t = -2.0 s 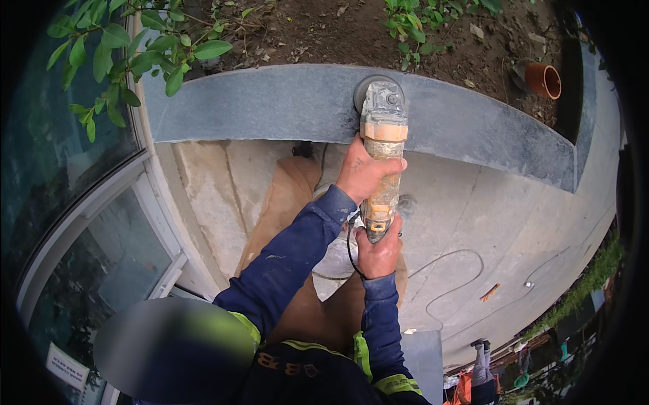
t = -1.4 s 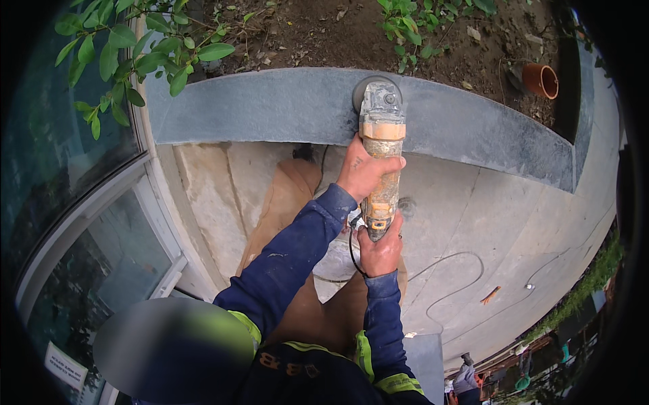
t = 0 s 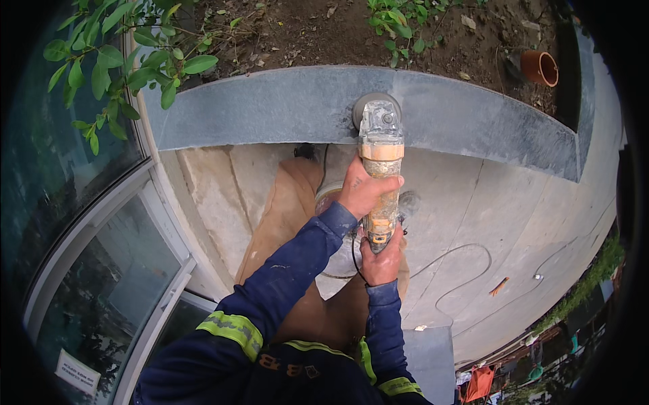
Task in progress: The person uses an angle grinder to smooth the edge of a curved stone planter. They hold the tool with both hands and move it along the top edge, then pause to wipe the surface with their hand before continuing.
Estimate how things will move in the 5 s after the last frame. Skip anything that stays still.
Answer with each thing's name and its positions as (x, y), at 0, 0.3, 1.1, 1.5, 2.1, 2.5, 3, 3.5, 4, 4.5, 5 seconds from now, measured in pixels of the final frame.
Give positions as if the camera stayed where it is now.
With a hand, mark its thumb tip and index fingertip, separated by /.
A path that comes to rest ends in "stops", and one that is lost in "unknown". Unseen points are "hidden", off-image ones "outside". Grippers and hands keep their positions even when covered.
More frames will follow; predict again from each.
orange and gray angle grinder: (381, 164) (379, 164) (415, 182) (418, 179) (408, 172) (407, 175) (409, 170) (409, 167) (422, 162) stops
left hand: (400, 178)/(389, 154) (401, 181)/(390, 156) (427, 200)/(415, 166) (425, 198)/(410, 166) (419, 185)/(403, 159) (420, 188)/(403, 163) (421, 185)/(406, 160) (423, 181)/(407, 156) (431, 177)/(413, 151) stops
right hand: (365, 238)/(395, 215) (366, 241)/(395, 217) (379, 257)/(419, 235) (373, 255)/(412, 237) (378, 251)/(413, 226) (382, 253)/(416, 228) (384, 253)/(416, 227) (389, 248)/(420, 224) (393, 249)/(426, 223) stops

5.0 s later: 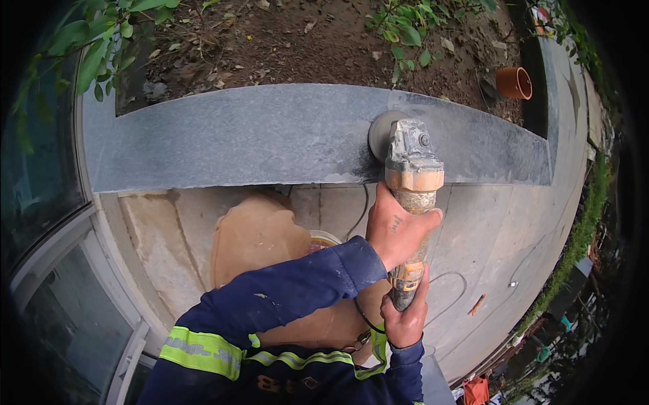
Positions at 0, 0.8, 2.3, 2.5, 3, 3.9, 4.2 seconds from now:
orange and gray angle grinder: (413, 198) (406, 193) (400, 205) (402, 202) (401, 207) (407, 200) (413, 197)
left hand: (435, 211)/(404, 187) (430, 207)/(398, 185) (423, 216)/(392, 196) (424, 214)/(392, 194) (425, 215)/(394, 194) (430, 207)/(396, 187) (434, 205)/(400, 184)

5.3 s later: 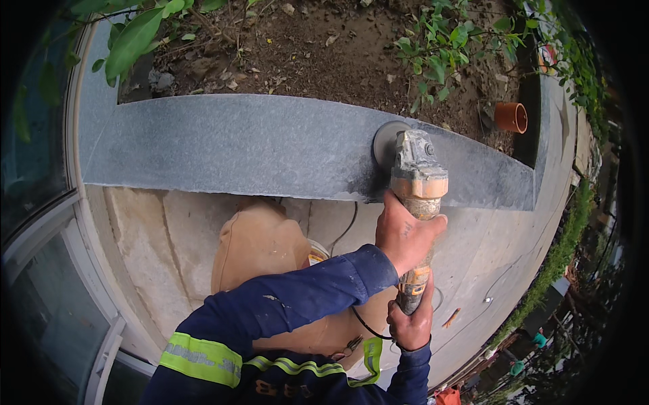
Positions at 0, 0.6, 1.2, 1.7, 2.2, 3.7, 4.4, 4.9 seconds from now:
orange and gray angle grinder: (419, 205) (423, 199) (400, 211) (401, 226) (390, 219) (378, 228) (376, 229) (379, 223)
left hand: (439, 219)/(404, 196) (443, 213)/(410, 190) (426, 222)/(394, 200) (425, 238)/(397, 216) (414, 231)/(402, 211) (405, 241)/(383, 218) (404, 242)/(385, 221) (405, 237)/(386, 215)
right hand: (394, 308)/(425, 273) (397, 304)/(429, 268) (389, 309)/(419, 271) (390, 317)/(420, 280) (384, 306)/(414, 271) (373, 313)/(402, 280) (379, 314)/(406, 280) (379, 312)/(406, 277)

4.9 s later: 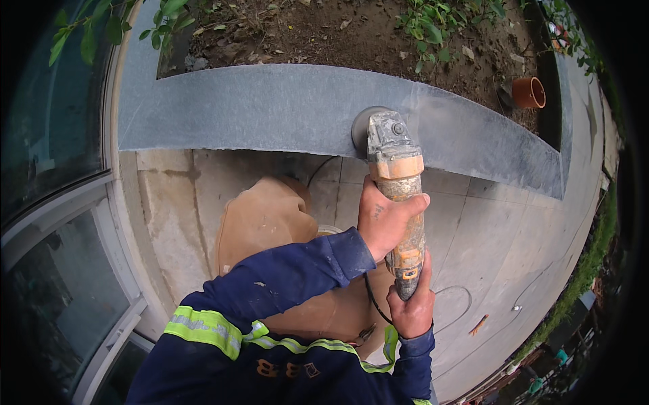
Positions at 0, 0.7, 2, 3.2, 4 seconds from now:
orange and gray angle grinder: (398, 187) (415, 209) (387, 199) (388, 177) (397, 186)
left hand: (422, 198)/(404, 179) (438, 228)/(420, 192) (413, 213)/(395, 187) (415, 189)/(392, 162) (423, 194)/(399, 169)
right hand: (398, 289)/(427, 249) (384, 300)/(426, 261) (357, 291)/(397, 256) (359, 276)/(398, 239) (365, 279)/(404, 244)

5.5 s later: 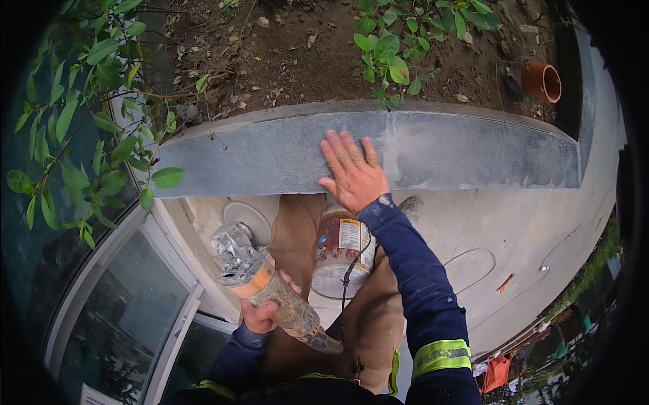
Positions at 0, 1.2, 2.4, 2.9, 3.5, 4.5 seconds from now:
orange and gray angle grinder: (266, 283) (275, 297) (360, 214) (328, 204) (325, 206) (324, 189)
left hand: (274, 306)/(273, 266) (288, 315)/(284, 277) (375, 236)/(361, 203) (342, 221)/(335, 193) (341, 220)/(330, 192) (342, 205)/(331, 182)
right hand: (339, 173)/(349, 138) (505, 184)/(523, 188) (348, 279)/(378, 251) (327, 273)/(354, 242) (325, 274)/(351, 242) (328, 263)/(352, 231)

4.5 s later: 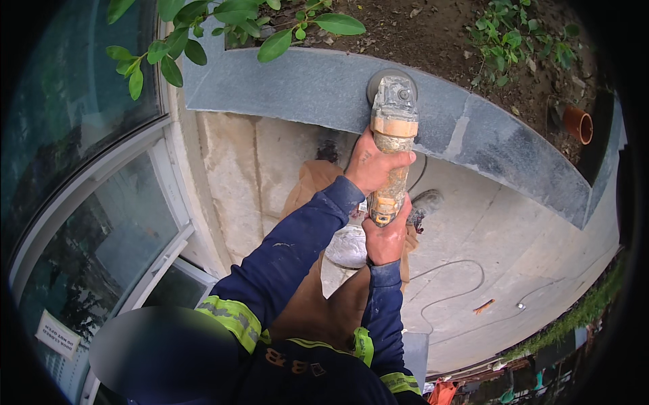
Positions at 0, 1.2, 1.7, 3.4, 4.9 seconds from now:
orange and gray angle grinder: (392, 142) (398, 147) (407, 143) (390, 163) (406, 165)
left hand: (411, 159)/(402, 137) (415, 163)/(409, 140) (425, 161)/(414, 137) (410, 183)/(402, 160) (424, 184)/(412, 158)
right hand: (369, 219)/(403, 191) (371, 222)/(406, 196) (376, 221)/(410, 195) (370, 234)/(402, 210) (380, 236)/(413, 213)

